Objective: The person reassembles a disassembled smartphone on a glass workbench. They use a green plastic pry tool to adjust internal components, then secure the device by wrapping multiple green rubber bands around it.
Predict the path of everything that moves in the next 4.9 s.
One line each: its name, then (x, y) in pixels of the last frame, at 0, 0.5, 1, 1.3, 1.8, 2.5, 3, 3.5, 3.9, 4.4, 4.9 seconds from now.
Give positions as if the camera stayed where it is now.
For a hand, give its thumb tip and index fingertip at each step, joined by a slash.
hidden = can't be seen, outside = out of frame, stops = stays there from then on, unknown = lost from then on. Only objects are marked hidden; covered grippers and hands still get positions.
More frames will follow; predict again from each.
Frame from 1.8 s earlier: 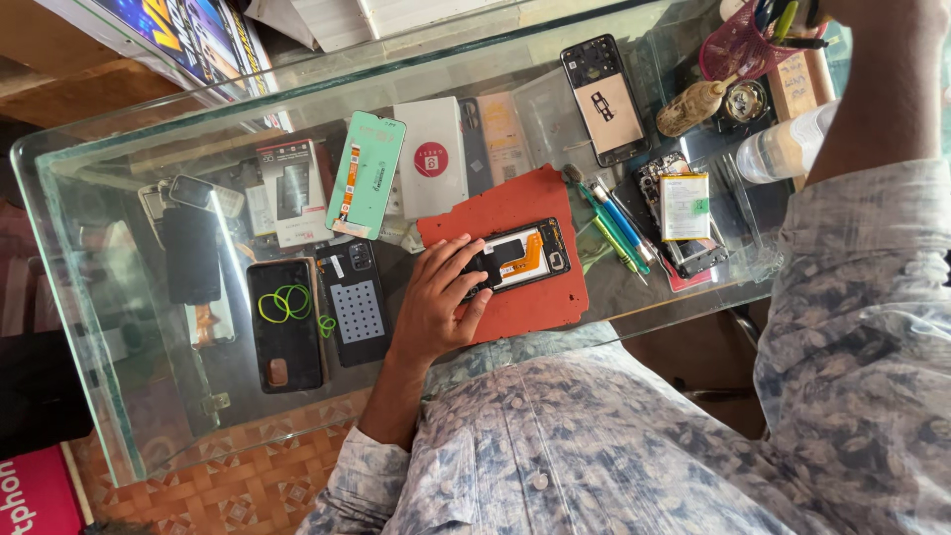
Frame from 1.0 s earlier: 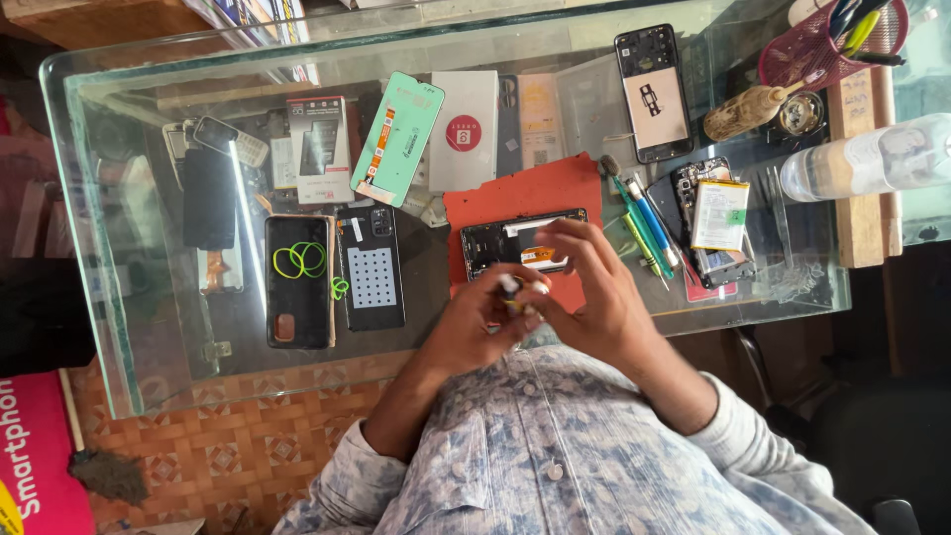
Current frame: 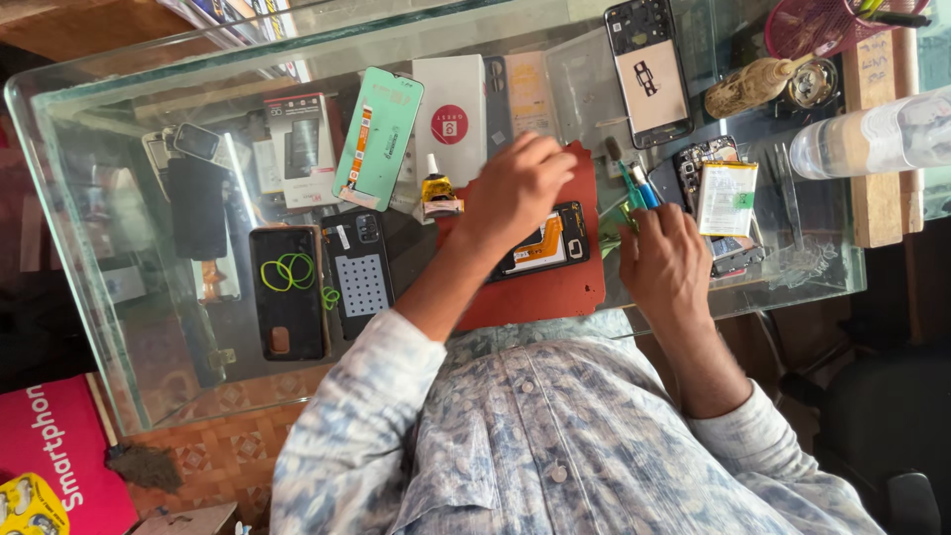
lime green screwdriver: (625, 253) (619, 254) (663, 252) (696, 292) (672, 349) (520, 351) (512, 322) (561, 244) (597, 249) (596, 245) (588, 242)
left hand: (571, 178)/(569, 166) (616, 155)/(609, 159) (580, 189)/(575, 185) (557, 292)/(521, 266) (570, 320)/(528, 293) (498, 322)/(463, 310) (490, 309)/(456, 293) (518, 283)/(512, 244) (545, 289)/(552, 247) (515, 268)/(515, 236) (399, 217)/(380, 192)
right hand: (626, 227)/(635, 215) (617, 265)/(626, 251) (639, 275)/(629, 258) (675, 292)/(770, 265) (638, 357)/(686, 325) (526, 374)/(521, 362) (526, 319)/(503, 307) (569, 247)/(584, 233) (603, 255)/(625, 239) (584, 258)/(614, 240) (585, 261)/(607, 237)

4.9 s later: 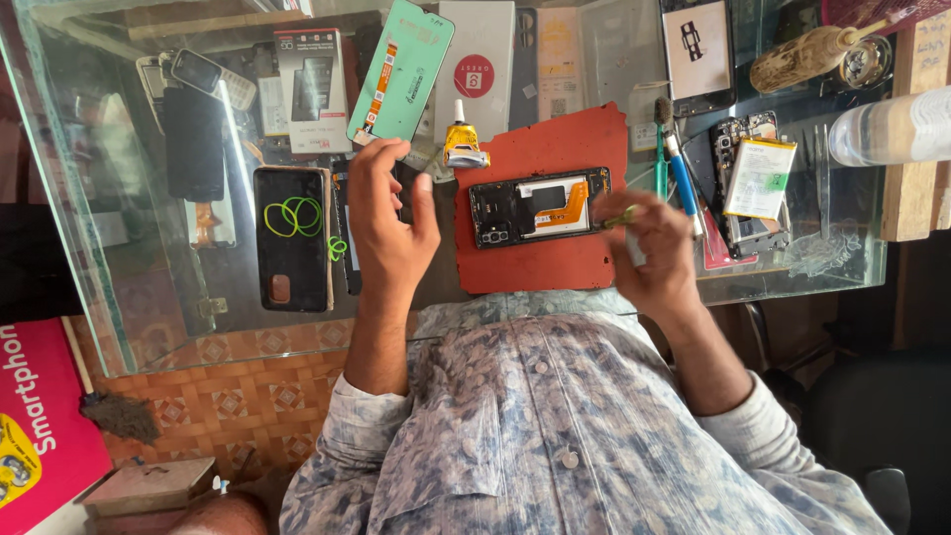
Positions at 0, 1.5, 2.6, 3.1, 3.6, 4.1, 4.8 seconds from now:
yellow glue tube: (462, 141) (462, 141) (554, 267) (541, 263) (548, 257) (535, 203) (507, 192)
small white glue cap: (459, 110) (459, 110) hidden (544, 255) (495, 245) (451, 236) (455, 240)
lime green screwdriver: (624, 217) (670, 181) (639, 199) stops
left hand: (421, 175)/(404, 146) (451, 213)/(422, 169) (555, 273)/(558, 253) (531, 255)/(538, 249) (510, 269)/(510, 264) (429, 229)/(453, 240) (431, 234)/(453, 235)
right hand: (611, 238)/(642, 213) (649, 207)/(680, 159) (569, 268)/(553, 232) (545, 281)/(540, 238) (550, 267)/(545, 252) (531, 213)/(540, 202) (516, 200)/(505, 188)

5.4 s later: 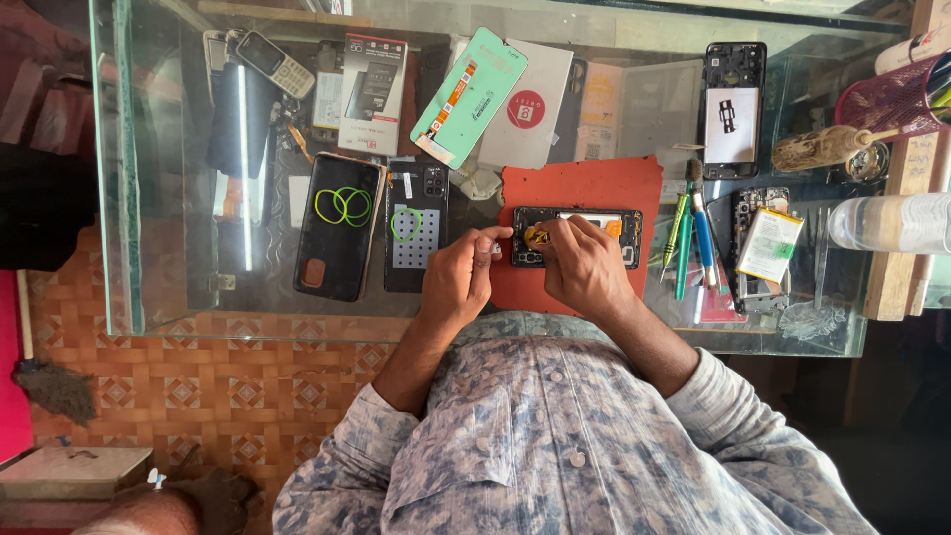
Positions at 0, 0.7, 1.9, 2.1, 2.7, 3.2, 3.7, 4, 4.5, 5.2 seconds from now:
yellow glue tube: (538, 236) (536, 265) (567, 201) (579, 200) (633, 202) (675, 207) (678, 236) (672, 256) (602, 289) (556, 281)
left hand: (489, 235)/(505, 233) (489, 237)/(505, 231) (490, 236)/(492, 250) (490, 235)/(492, 251) (491, 235)/(496, 247) (493, 234)/(500, 241) (494, 233)/(508, 231) stops
right hand: (552, 241)/(544, 229) (550, 274)/(542, 263) (568, 204)/(576, 199) (581, 205)/(589, 202) (631, 204)/(641, 209) (669, 209)/(679, 219) (677, 238)/(682, 239) (671, 257)/(678, 263) (599, 294)/(605, 279) (552, 293)/(559, 271)

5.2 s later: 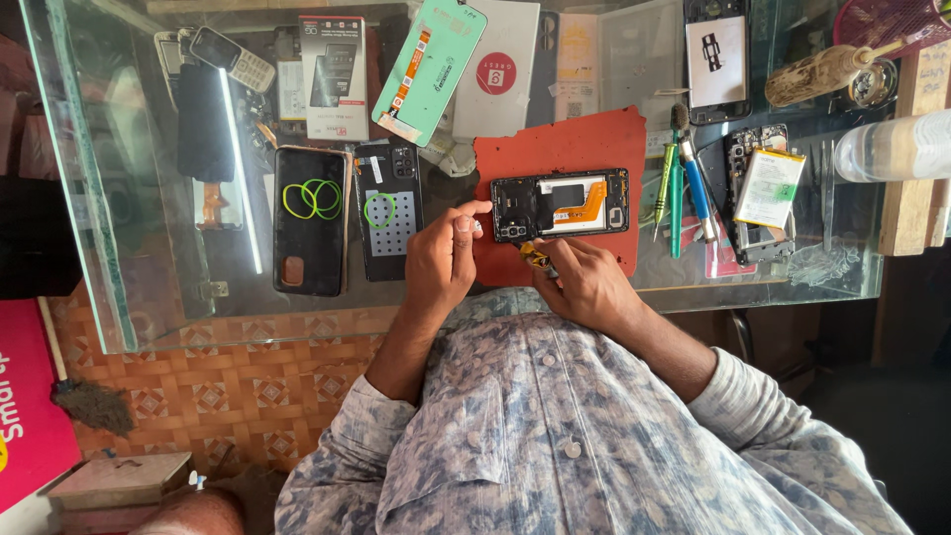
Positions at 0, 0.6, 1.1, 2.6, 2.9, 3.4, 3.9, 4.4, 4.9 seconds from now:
yellow glue tube: (538, 257) (580, 256) (611, 251) (541, 253) (534, 255) (551, 259) (614, 243) (590, 259) (547, 280)
small white glue cap: (477, 227) (480, 225) (483, 224) (486, 227) (482, 230) (479, 231) (479, 233) (451, 232) (545, 265)
left hand: (466, 213)/(483, 205) (467, 211)/(485, 205) (468, 211)/(486, 206) (473, 214)/(490, 205) (471, 217)/(488, 207) (468, 217)/(486, 210) (462, 224)/(475, 223) (433, 223)/(444, 224) (532, 252)/(551, 256)
right hand: (537, 270)/(542, 246) (570, 267)/(579, 255) (601, 263)/(612, 257) (537, 267)/(543, 244) (533, 268)/(537, 245) (549, 269)/(553, 250) (597, 248)/(608, 235) (570, 262)/(583, 237) (538, 300)/(562, 266)

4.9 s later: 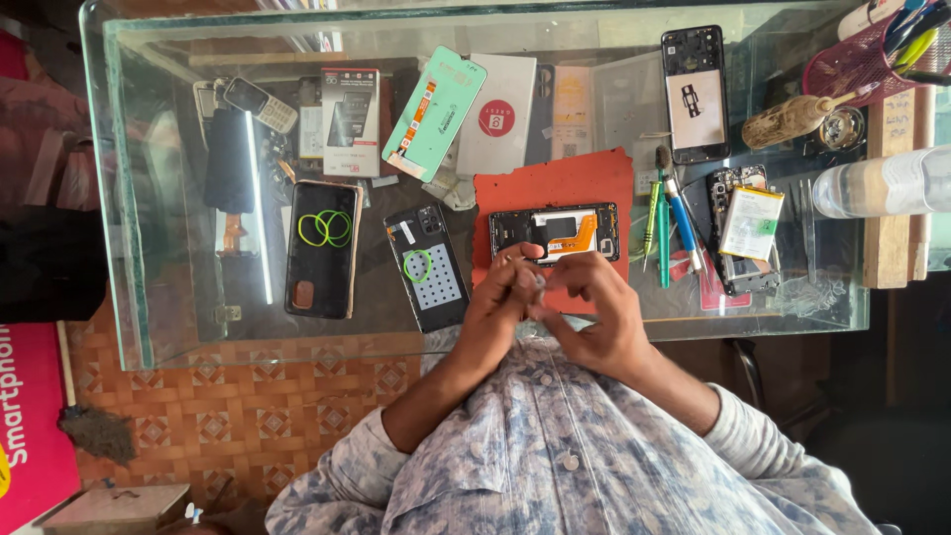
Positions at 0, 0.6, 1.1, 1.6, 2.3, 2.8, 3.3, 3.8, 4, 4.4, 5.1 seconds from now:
yellow glue tube: (536, 290) (532, 322) (539, 329) (540, 330) (574, 292) (594, 269) (797, 163) stops
small white glue cap: (536, 279) hidden hidden hidden hidden (627, 262) (698, 208) (767, 156) stops
phone back cover: (426, 267) (426, 267) (426, 267) (426, 267) (426, 267) (426, 267) (426, 267) (426, 267) (426, 267) (425, 257) (461, 260)
green rubber band: (416, 266) (416, 266) (416, 266) (416, 266) (416, 266) (416, 266) (416, 266) (386, 255) (386, 265) stops
left hand: (528, 271)/(545, 276) (564, 320)/(535, 251) (559, 325)/(550, 258) (558, 325)/(548, 261) (597, 397)/(561, 257) (554, 354)/(540, 237) (442, 279)/(396, 235) (368, 255)/(358, 251) (428, 272)/(376, 259) (405, 262)/(379, 252) (447, 309)/(449, 306)
right hand: (533, 315)/(554, 282) (584, 324)/(574, 306) (581, 341)/(569, 324) (578, 341)/(565, 324) (564, 338)/(577, 320) (615, 265)/(610, 252) (789, 202)/(793, 201) (579, 258)/(581, 259) (559, 280)/(561, 278) (511, 329)/(516, 312) (516, 338)/(516, 302)

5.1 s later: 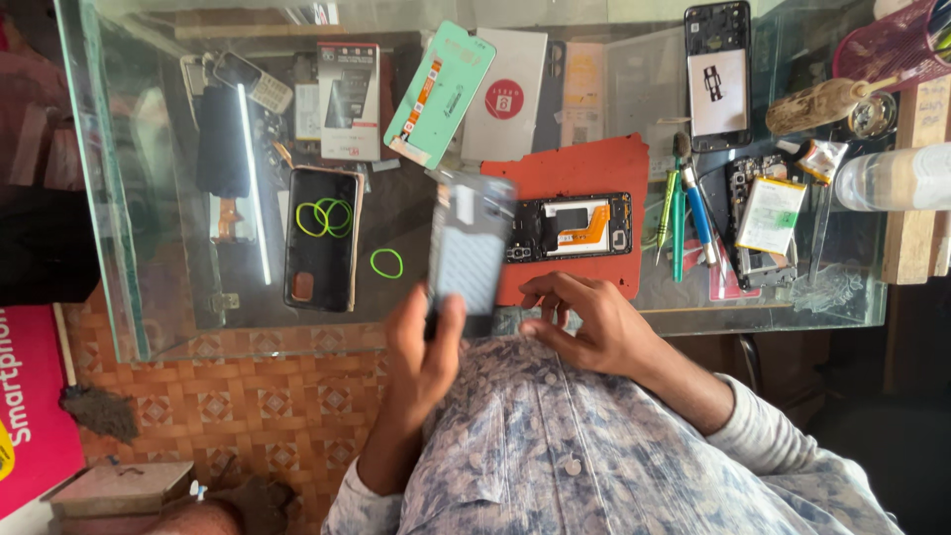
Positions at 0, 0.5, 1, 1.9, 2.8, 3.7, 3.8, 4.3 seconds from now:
opened black smartphone: (565, 227) (565, 227) (565, 227) (565, 227) (556, 230) (569, 223) (575, 217) (596, 233)
phone back cover: (470, 253) (529, 265) (598, 280) (564, 222) (555, 225) (572, 216) (577, 211) (600, 228)
left hand: (455, 303)/(456, 298) (545, 477)/(566, 450) (553, 308)/(561, 305) (517, 262)/(496, 196) (513, 262)/(517, 223) (527, 229)/(558, 208) (532, 226)/(556, 205) (570, 230)/(580, 208)
right hand: (525, 333)/(526, 296) (609, 520)/(588, 455) (635, 337)/(551, 249) (565, 266)/(541, 223) (566, 274)/(545, 222) (590, 233)/(577, 209) (601, 237)/(595, 200) (626, 238)/(616, 215)

